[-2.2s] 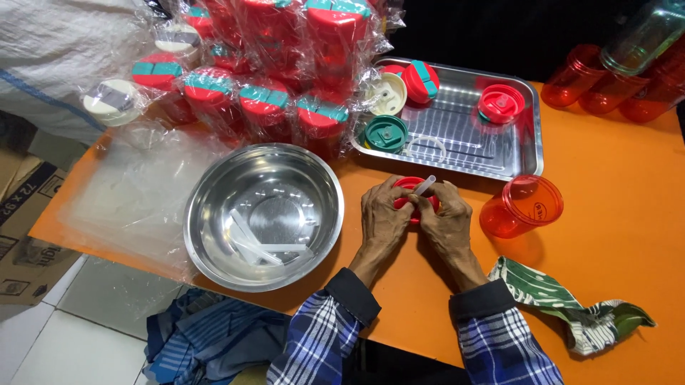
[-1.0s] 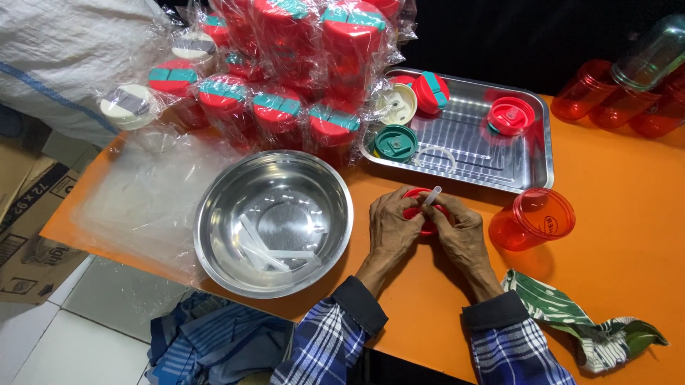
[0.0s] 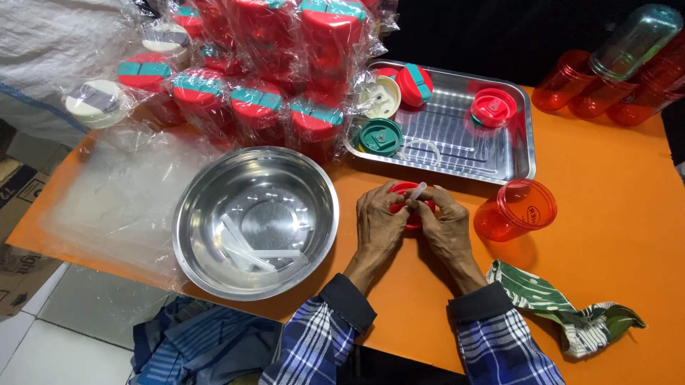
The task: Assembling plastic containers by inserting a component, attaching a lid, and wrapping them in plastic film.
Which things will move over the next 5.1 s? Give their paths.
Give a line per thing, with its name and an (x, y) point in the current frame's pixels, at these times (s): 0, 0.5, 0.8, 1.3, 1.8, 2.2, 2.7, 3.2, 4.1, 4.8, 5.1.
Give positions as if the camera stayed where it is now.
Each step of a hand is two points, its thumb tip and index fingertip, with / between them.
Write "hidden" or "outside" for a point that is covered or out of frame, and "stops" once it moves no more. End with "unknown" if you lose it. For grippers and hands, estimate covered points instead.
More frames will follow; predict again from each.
left hand: (414, 204)/(411, 203) (412, 205)/(408, 202) (411, 205)/(409, 204) (413, 206)/(411, 205) (409, 207)/(409, 208) (409, 207)/(410, 208) (411, 204)/(410, 205) (411, 204)/(410, 201) (409, 206)/(409, 202) (407, 209)/(407, 197) (410, 214)/(403, 190)
right hand: (412, 200)/(409, 193) (410, 201)/(410, 195) (410, 200)/(410, 195) (409, 199)/(410, 196) (408, 200)/(411, 198) (408, 200)/(411, 199) (408, 199)/(411, 195) (406, 202)/(409, 191) (407, 203)/(408, 197) (406, 205)/(410, 194) (402, 207)/(422, 183)

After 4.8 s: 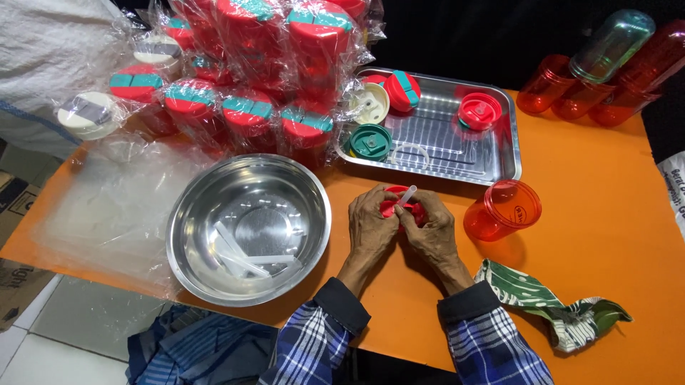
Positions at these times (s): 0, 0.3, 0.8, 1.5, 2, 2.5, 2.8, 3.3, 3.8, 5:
red lid with teal flaps and straw: (401, 205) (403, 206) (406, 208) (404, 212) (392, 202) (389, 198) (392, 198) (384, 169) (460, 167) (443, 195)
translucent red cup: (502, 212) (502, 212) (502, 212) (502, 212) (483, 208) (446, 205) (440, 206) (429, 208) (428, 215) (430, 221)
left hand: (398, 211)/(399, 200) (402, 216)/(394, 192) (409, 235)/(393, 179) (422, 239)/(393, 191) (409, 218)/(378, 184) (394, 198)/(380, 178) (387, 192)/(378, 178) (393, 168)/(374, 137) (472, 202)/(464, 147) (455, 229)/(428, 166)
right hand: (397, 207)/(401, 196) (394, 209)/(412, 186) (418, 217)/(426, 185) (478, 245)/(589, 227) (447, 220)/(502, 200) (419, 222)/(467, 188) (416, 222)/(459, 194) (411, 230)/(448, 196) (411, 230)/(449, 192) (433, 223)/(449, 198)

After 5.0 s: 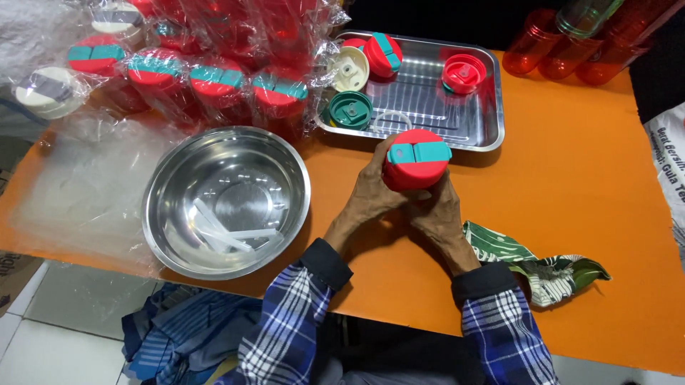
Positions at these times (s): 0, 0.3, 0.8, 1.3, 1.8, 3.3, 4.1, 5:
red lid with teal flaps and straw: (417, 159) (417, 161) (415, 162) (408, 167) (407, 168) (407, 169) (413, 167) (413, 165)
translucent red cup: (408, 187) (405, 187) (397, 189) (397, 191) (394, 192) (398, 189) stops
left hand: (429, 192)/(402, 130) (428, 191)/(403, 138) (423, 194)/(401, 138) (428, 193)/(400, 136) (426, 190)/(401, 140) (427, 192)/(403, 147) stops
right hand: (410, 189)/(425, 163) (425, 194)/(431, 157) (397, 188)/(410, 121) (410, 201)/(394, 144) (410, 192)/(403, 139) (415, 202)/(389, 145) (448, 197)/(399, 136) (422, 214)/(403, 114)

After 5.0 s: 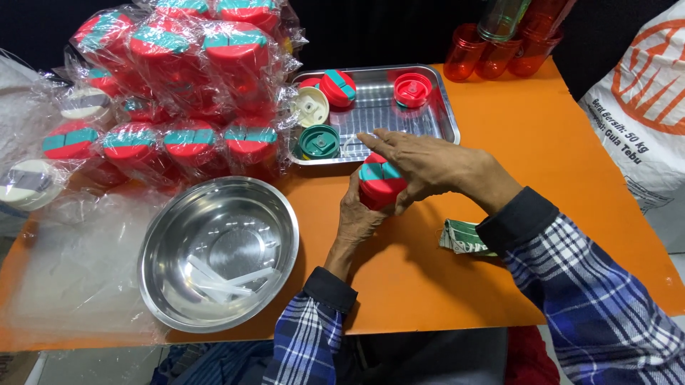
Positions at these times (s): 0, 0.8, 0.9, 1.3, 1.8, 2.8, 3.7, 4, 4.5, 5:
red lid with teal flaps and straw: (382, 178) (381, 178) (380, 177) (380, 176) (393, 171) (418, 161) hidden hidden hidden hidden
translucent red cup: (377, 202) (376, 202) (375, 202) (376, 200) (389, 199) (424, 183) (419, 182) stops
left hand: (403, 202)/(370, 164) (404, 199)/(369, 165) (402, 200)/(368, 165) (400, 202)/(366, 166) (383, 205)/(373, 171) (392, 222)/(384, 210) (90, 340)/(97, 318) (87, 308)/(55, 305) (53, 329)/(52, 324) outside
right hand: (399, 219)/(361, 135) (396, 206)/(362, 135) (395, 204)/(364, 134) (374, 213)/(376, 134) (372, 199)/(404, 171) (394, 206)/(424, 183) (257, 282)/(248, 248) (124, 312)/(98, 268) (97, 289)/(121, 254) (147, 234)/(141, 231)

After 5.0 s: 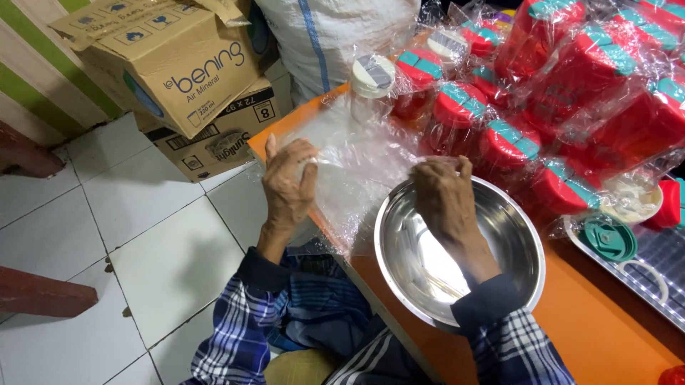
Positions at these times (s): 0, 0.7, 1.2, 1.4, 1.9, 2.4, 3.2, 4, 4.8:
clear plastic bag: (359, 171) (349, 155) (358, 149) (359, 145) (390, 196) (450, 238) (560, 341) (621, 366) outside
left hand: (315, 157)/(318, 155) (263, 103)/(265, 108) (328, 89)/(332, 87) (365, 85)/(359, 73) (431, 110)/(457, 80) (488, 128)/(535, 73) (625, 292)/outside outside outside
right hand: (417, 184)/(414, 177) (443, 181)/(441, 167) (421, 196)/(426, 160) (415, 196)/(429, 152) (441, 210)/(475, 125) (490, 286)/(501, 267) (660, 306)/(631, 303) outside outside

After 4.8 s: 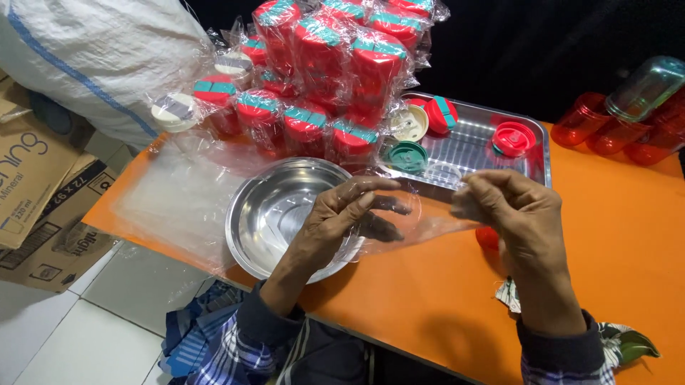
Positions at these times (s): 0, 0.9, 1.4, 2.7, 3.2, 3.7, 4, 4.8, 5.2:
red lid with teal flaps and straw: (524, 212) (524, 212) (524, 212) (524, 212) (524, 212) (524, 212) (511, 211) (656, 190) (572, 163)
translucent red cup: (488, 237) (488, 237) (488, 237) (488, 237) (488, 237) (488, 237) (488, 232) (573, 200) (491, 191)
clear plastic bag: (412, 217) (444, 303) (424, 328) (431, 313) (435, 317) (448, 308) (449, 284) (444, 263) (441, 280)
left hand: (371, 198)/(396, 185) (413, 241)/(412, 240) (414, 256)/(412, 234) (431, 279)/(436, 265) (436, 291)/(435, 293) (435, 277)/(433, 283) (443, 241)/(440, 248) (445, 217)/(443, 222) (454, 222)/(452, 226)
right hand: (472, 184)/(467, 179) (502, 249)/(501, 244) (469, 264)/(468, 262) (471, 259)/(465, 256) (477, 249)/(468, 263) (494, 233)/(547, 189) (492, 235)/(528, 184) (605, 195)/outside (520, 189)/(607, 126)

